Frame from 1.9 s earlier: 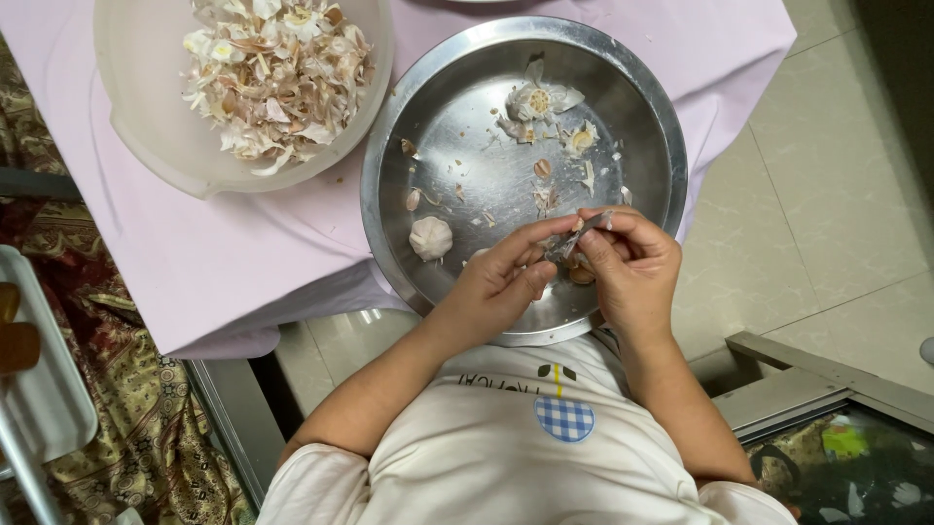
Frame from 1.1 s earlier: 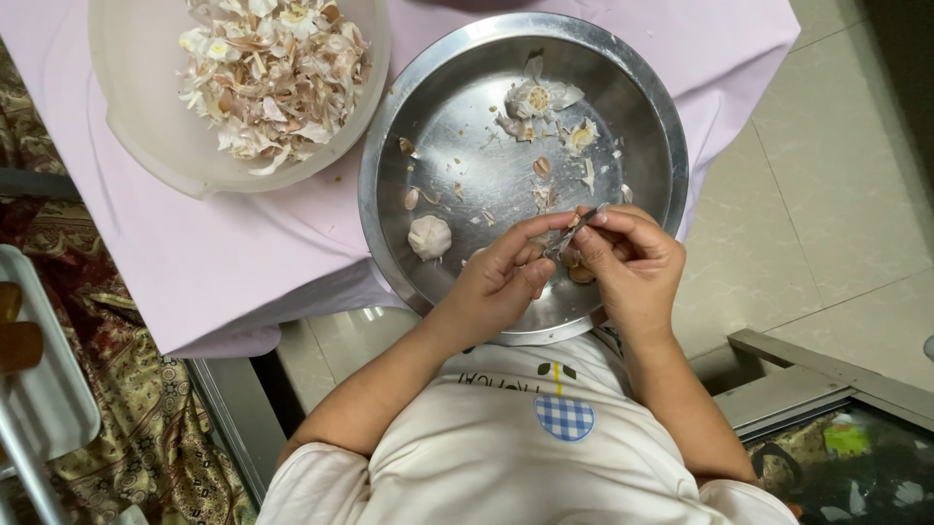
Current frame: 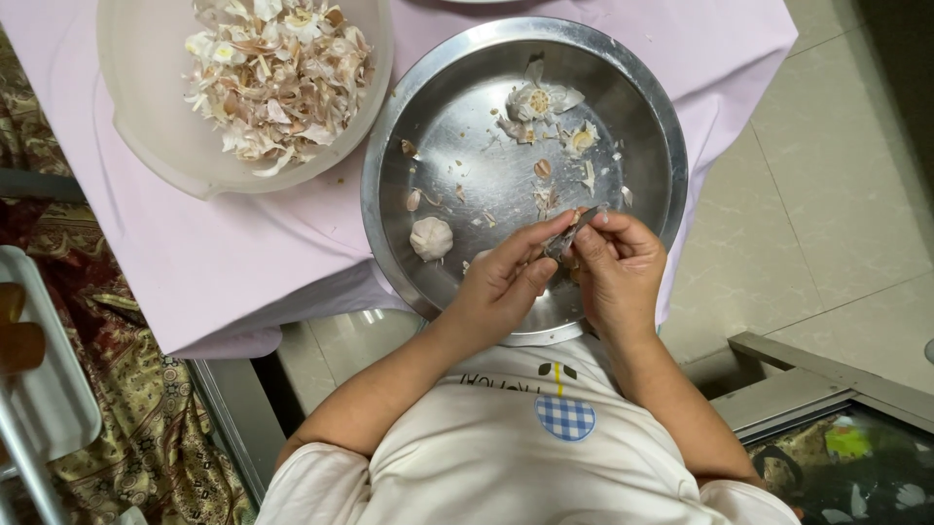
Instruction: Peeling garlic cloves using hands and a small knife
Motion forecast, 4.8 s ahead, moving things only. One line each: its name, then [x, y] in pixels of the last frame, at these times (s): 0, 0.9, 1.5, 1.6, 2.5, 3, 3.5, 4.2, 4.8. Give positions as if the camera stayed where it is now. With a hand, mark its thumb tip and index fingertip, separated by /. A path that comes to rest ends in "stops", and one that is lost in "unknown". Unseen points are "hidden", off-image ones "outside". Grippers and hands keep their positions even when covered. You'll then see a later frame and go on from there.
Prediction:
small green-handled knife: [544, 254] [530, 272] [542, 253] [530, 275] [532, 263] [472, 268] [467, 266] [468, 247] [522, 254]
small garlic clove: [578, 220] [580, 216] [580, 220] [582, 216] [578, 215] [483, 142] hidden hidden hidden
plump garlic clove: hidden hidden hidden hidden hidden [549, 265] [549, 265] [543, 250] [573, 216]
left hand: [554, 257]/[571, 206] [541, 258]/[563, 217] [550, 259]/[571, 217] [544, 258]/[566, 219] [539, 263]/[557, 214] [476, 229]/[486, 191] [474, 231]/[483, 203] [472, 217]/[479, 184] [531, 255]/[548, 210]
right hand: [583, 230]/[592, 225] [582, 229]/[584, 212] [583, 226]/[594, 218] [585, 224]/[592, 216] [589, 226]/[589, 205] [490, 141]/[496, 118] unknown

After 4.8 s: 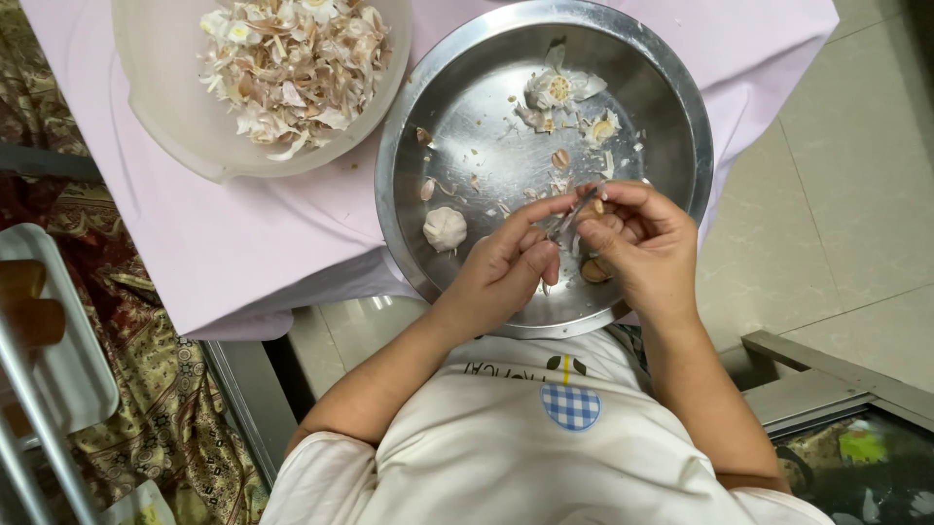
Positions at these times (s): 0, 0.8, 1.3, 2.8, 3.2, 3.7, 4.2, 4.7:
small green-handled knife: [543, 245] [543, 250] [544, 245] [538, 225] [510, 213] [546, 243] stops
plump garlic clove: [597, 207] [582, 212] [578, 210] [588, 202] [586, 203] [582, 211] [587, 215] [594, 211]
left hand: [551, 246]/[571, 201] [555, 254]/[573, 193] [555, 250]/[572, 189] [549, 224]/[566, 181] [518, 211]/[524, 168] [563, 243]/[583, 191] [558, 241]/[586, 203] [559, 249]/[578, 206]
right hand: [584, 226]/[600, 193] [566, 233]/[585, 198] [563, 231]/[581, 196] [573, 215]/[594, 190] [576, 215]/[596, 177] [578, 227]/[589, 190] [586, 232]/[596, 198] [595, 223]/[600, 192]

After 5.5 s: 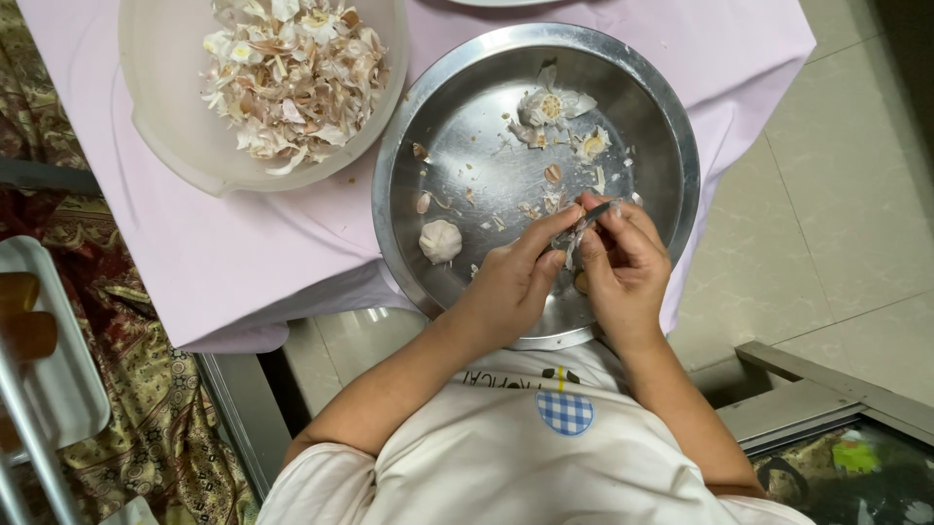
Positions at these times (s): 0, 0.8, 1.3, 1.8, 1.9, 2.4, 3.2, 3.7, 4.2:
small green-handled knife: [546, 249] [548, 237] [545, 254] [515, 230] [499, 220] [554, 256] [503, 224] [514, 242] [553, 253]
left hand: [558, 254]/[578, 210] [559, 236]/[575, 206] [555, 242]/[570, 215] [522, 212]/[536, 179] [507, 202]/[519, 166] [564, 265]/[578, 205] [511, 218]/[524, 166] [530, 235]/[549, 183] [565, 257]/[588, 201]
right hand: [578, 233]/[588, 205] [577, 228]/[588, 201] [589, 226]/[591, 204] [595, 233]/[588, 208] [602, 234]/[593, 209] [597, 230]/[605, 200] [602, 238]/[603, 207] [610, 220]/[600, 189] [598, 228]/[592, 188]

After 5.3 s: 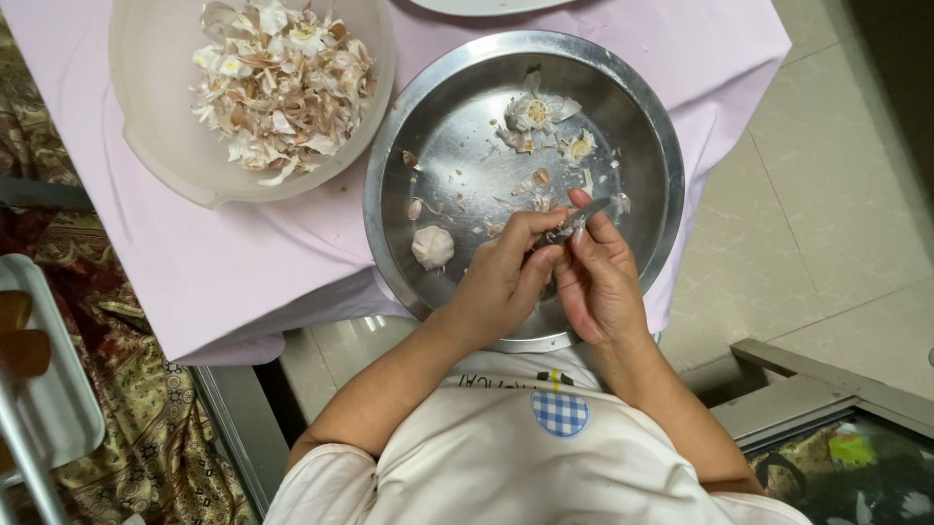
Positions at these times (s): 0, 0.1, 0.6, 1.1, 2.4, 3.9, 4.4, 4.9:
small green-handled knife: [541, 242] [544, 244] [545, 251] [544, 251] [535, 256] [530, 237] [539, 246] [524, 271]
left hand: [553, 244]/[566, 210] [558, 246]/[570, 208] [559, 256]/[580, 207] [562, 254]/[579, 215] [544, 248]/[564, 225] [540, 240]/[552, 189] [548, 247]/[574, 211] [539, 247]/[559, 211]
right hand: [576, 232]/[575, 193] [582, 231]/[579, 193] [594, 235]/[580, 193] [586, 236]/[576, 198] [590, 231]/[577, 196] [587, 220]/[590, 186] [576, 229]/[583, 204] [593, 217]/[592, 198]

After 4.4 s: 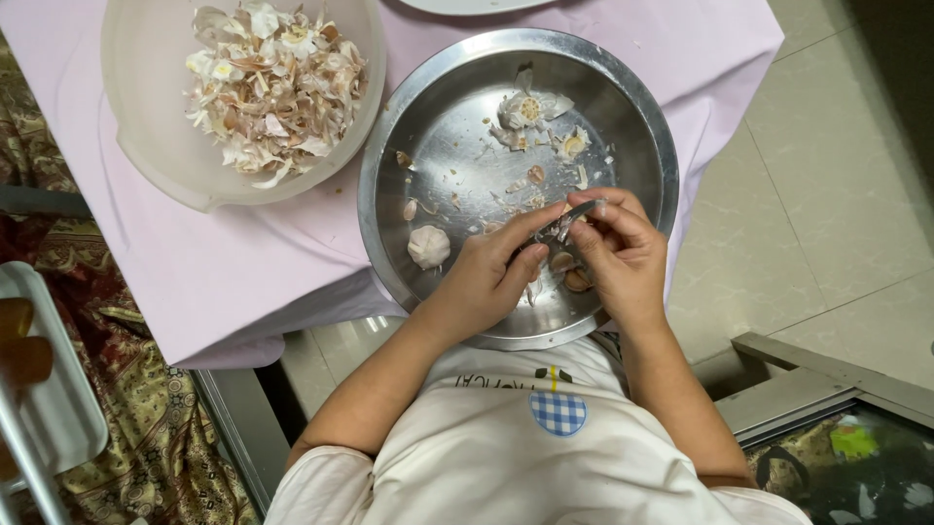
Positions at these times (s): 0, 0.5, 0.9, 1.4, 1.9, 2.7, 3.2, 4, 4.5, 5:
small green-handled knife: [531, 242] [517, 268] [494, 227] [486, 228] [497, 248] [535, 267] [535, 263] [520, 287] [497, 259] [531, 262]
plump garlic clove: [578, 216] [573, 212] [576, 208] hidden hidden hidden hidden hidden [593, 236] [594, 236]
pinkish garlic clove: [562, 261] [562, 261] [562, 261] [553, 259] [545, 258] [576, 224] [570, 225] [572, 239] [570, 230] [572, 228]
left hand: [540, 244]/[565, 207] [531, 244]/[550, 207] [503, 223]/[518, 183] [497, 222]/[507, 180] [515, 252]/[519, 200] [552, 273]/[573, 219] [539, 266]/[571, 230] [535, 264]/[558, 220] [515, 238]/[522, 181] [543, 266]/[557, 217]
right hand: [569, 225]/[575, 200] [586, 213]/[584, 193] [593, 216]/[580, 191] [559, 270]/[558, 253] [552, 258]/[553, 248] [596, 226]/[573, 199] [592, 224]/[563, 207] [581, 244]/[574, 202] [572, 238]/[576, 208] [571, 236]/[581, 209]

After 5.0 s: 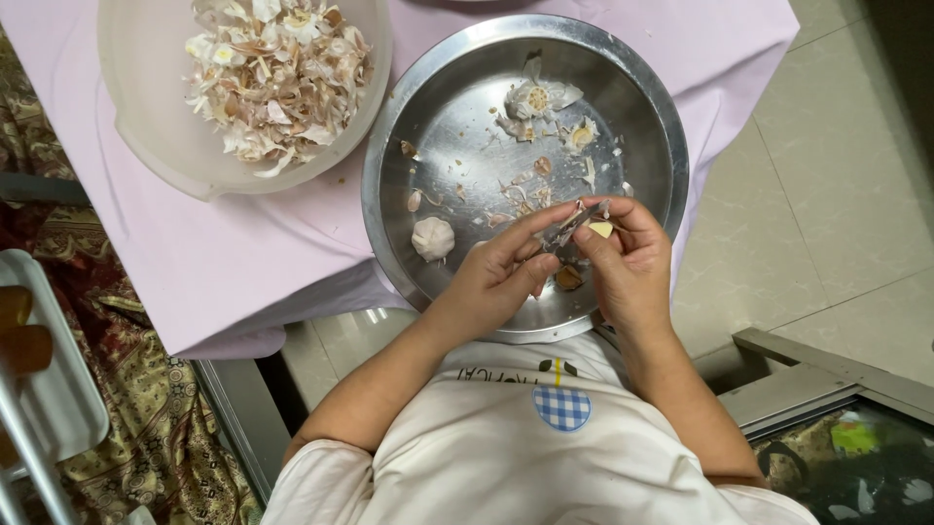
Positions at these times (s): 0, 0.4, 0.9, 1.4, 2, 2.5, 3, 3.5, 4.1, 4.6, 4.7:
small green-handled knife: [537, 255] [528, 269] [536, 253] [534, 248] [536, 252] [540, 246] [535, 246] [514, 283] [520, 291] [489, 253] [487, 253]
pinkish garlic clove: [579, 220] [580, 220] [575, 219] [591, 223] [585, 217] [585, 217] [587, 220] [583, 217] [587, 219] [599, 204] [598, 205]
left hand: [549, 259]/[564, 209] [542, 249]/[563, 207] [549, 258]/[563, 197] [553, 250]/[575, 208] [554, 259]/[568, 209] [553, 250]/[573, 204] [552, 247]/[568, 207] [543, 250]/[561, 216] [548, 261]/[568, 230] [501, 245]/[518, 211] [501, 242]/[515, 213]
right hand: [577, 229]/[588, 201] [585, 226]/[589, 207] [579, 233]/[585, 204] [580, 224]/[584, 205] [584, 219]/[588, 195] [585, 221]/[591, 195] [585, 219]/[590, 200] [593, 212]/[588, 195] [597, 212]/[577, 207] [612, 203]/[598, 181] [613, 205]/[596, 182]

